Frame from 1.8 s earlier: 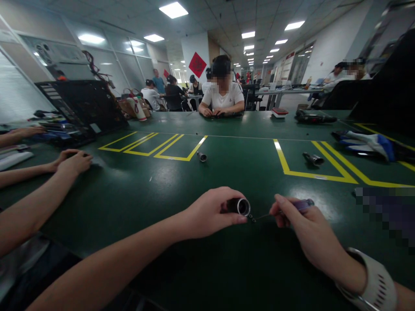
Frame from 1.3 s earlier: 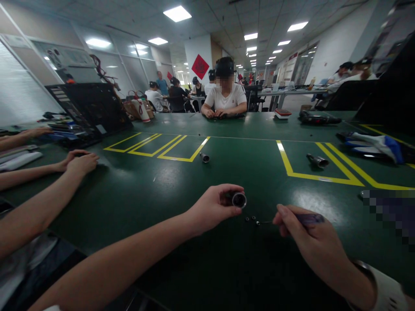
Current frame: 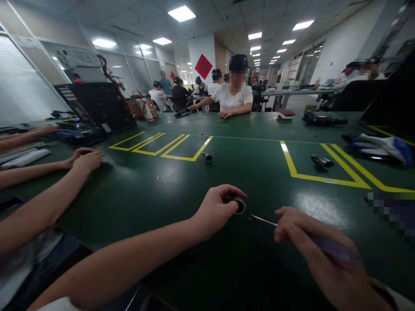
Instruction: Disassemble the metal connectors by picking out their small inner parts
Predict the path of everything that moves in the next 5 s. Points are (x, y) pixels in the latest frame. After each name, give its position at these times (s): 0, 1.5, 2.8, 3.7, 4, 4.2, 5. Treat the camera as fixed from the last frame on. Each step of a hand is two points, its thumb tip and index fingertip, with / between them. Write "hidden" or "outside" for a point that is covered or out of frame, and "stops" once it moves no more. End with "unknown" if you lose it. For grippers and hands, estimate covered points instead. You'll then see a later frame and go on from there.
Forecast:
purple-handled screwdriver: (314, 241) (289, 257) (291, 222) (288, 253) (285, 254) (285, 258) (283, 262)
cylindrical metal connector: (236, 204) (242, 207) (237, 201) (244, 208) (242, 210) (242, 211) hidden
left hand: (241, 205)/(247, 197) (250, 215)/(251, 200) (242, 208)/(241, 192) (247, 213)/(252, 199) (242, 209)/(253, 202) (241, 209)/(254, 203) (205, 171)/(205, 167)
right hand: (285, 228)/(278, 241) (271, 248)/(255, 240) (270, 212)/(272, 233) (268, 244)/(255, 234) (267, 245)/(257, 242) (268, 247)/(258, 246) (269, 250)/(259, 254)

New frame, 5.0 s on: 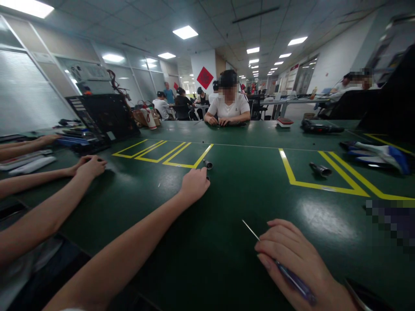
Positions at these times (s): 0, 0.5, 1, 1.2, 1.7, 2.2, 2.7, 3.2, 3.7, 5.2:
purple-handled screwdriver: (281, 269) (277, 248) (262, 207) (266, 204) (271, 199) (286, 194) (284, 207) (282, 206) (279, 208) (282, 203)
cylindrical metal connector: (208, 164) (208, 164) (208, 164) (208, 164) (208, 164) (236, 174) (247, 195) (250, 201) (248, 199) (246, 197)
left hand: (207, 178)/(206, 174) (214, 167)/(212, 159) (218, 162)/(214, 159) (218, 160)/(213, 158) (214, 149)/(217, 151) (246, 185)/(243, 174) (257, 206)/(250, 200) (257, 208)/(251, 205) (251, 203)/(249, 201) (249, 201)/(248, 201)
right hand: (268, 257)/(258, 261) (263, 240)/(257, 245) (250, 203)/(247, 209) (254, 201)/(250, 207) (257, 193)/(255, 203) (282, 178)/(284, 192) (266, 200)/(265, 207) (264, 203)/(265, 214) (262, 202)/(262, 210) (264, 198)/(262, 204)

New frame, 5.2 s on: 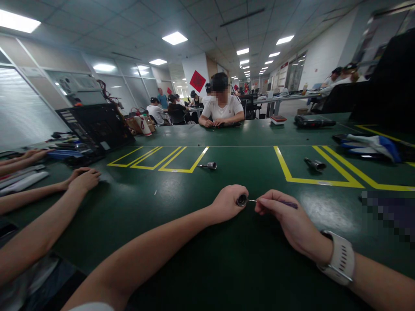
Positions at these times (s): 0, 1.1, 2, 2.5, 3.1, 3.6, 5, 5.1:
right hand: (260, 199)/(259, 205) (266, 196)/(267, 204) (257, 205)/(256, 208) (257, 197)/(254, 201) (259, 195)/(256, 198) (259, 194)/(257, 197) (265, 197)/(266, 205) (264, 196)/(264, 204)

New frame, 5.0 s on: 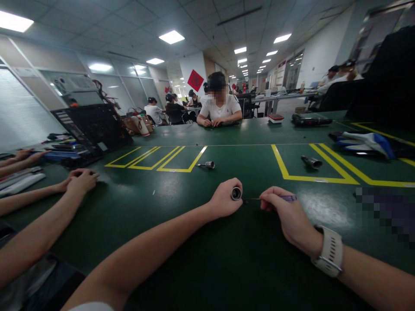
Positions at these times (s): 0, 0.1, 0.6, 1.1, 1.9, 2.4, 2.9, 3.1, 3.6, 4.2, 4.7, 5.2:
purple-handled screwdriver: (278, 199) (278, 199) (283, 196) (269, 205) (267, 196) (269, 194) (276, 196) (277, 196) (285, 192) (283, 194) (282, 192) (281, 190)
left hand: (239, 200)/(242, 195) (243, 202)/(244, 197) (241, 194)/(237, 185) (241, 195)/(242, 190) (245, 198)/(241, 196) (241, 196)/(240, 197) (238, 193)/(239, 195) (238, 193)/(239, 194) (252, 209)/(252, 196) (255, 211)/(253, 210) (244, 197)/(241, 199) (238, 189)/(235, 191)
right hand: (261, 195)/(262, 203) (260, 194)/(260, 202) (266, 189)/(267, 192) (254, 201)/(253, 204) (254, 194)/(252, 196) (256, 192)/(255, 195) (262, 193)/(264, 196) (263, 193)/(265, 198) (270, 187)/(270, 189) (268, 187)/(267, 189) (266, 188)/(266, 190) (265, 183)/(265, 185)

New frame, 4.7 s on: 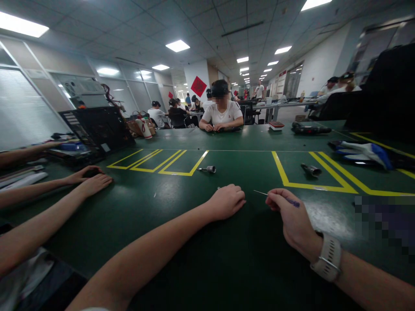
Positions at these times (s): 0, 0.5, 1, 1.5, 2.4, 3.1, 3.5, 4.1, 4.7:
purple-handled screwdriver: (282, 199) (281, 196) (258, 190) (233, 192) (283, 172) (280, 172) (291, 205) (277, 216) (280, 209)
cylindrical metal connector: (209, 169) (209, 169) (209, 169) (209, 169) (213, 169) (240, 204) (239, 205) (244, 205) (243, 205)
cylindrical metal connector: hidden hidden hidden (228, 188) hidden hidden (292, 171) stops
left hand: (245, 203)/(242, 204) (239, 194)/(236, 196) (245, 197)/(252, 187) (215, 168)/(216, 164) (217, 170)/(215, 165) (243, 213)/(249, 202) (247, 217)/(243, 201) (252, 212)/(248, 209) (246, 208)/(246, 208)
right hand: (267, 194)/(267, 196) (266, 189)/(266, 191) (247, 187)/(241, 184) (230, 201)/(226, 197) (280, 174)/(281, 169) (271, 168)/(266, 169) (276, 201)/(272, 206) (261, 213)/(259, 220) (265, 205)/(262, 209)

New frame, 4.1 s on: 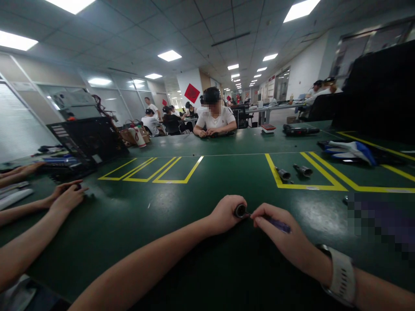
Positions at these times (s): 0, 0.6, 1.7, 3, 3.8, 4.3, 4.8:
purple-handled screwdriver: (270, 220) (273, 213) (270, 227) (266, 211) (282, 211) (274, 217) (268, 211)
left hand: (248, 217)/(244, 214) (241, 213)/(241, 213) (241, 214)/(242, 210) (238, 213)/(241, 210) (238, 211)/(239, 203) (240, 213)/(243, 207) (240, 215)/(242, 211)
right hand: (255, 218)/(253, 226) (258, 209)/(255, 215) (255, 222)/(250, 225) (260, 207)/(257, 211) (266, 208)/(265, 214) (258, 213)/(253, 219) (258, 207)/(254, 212)

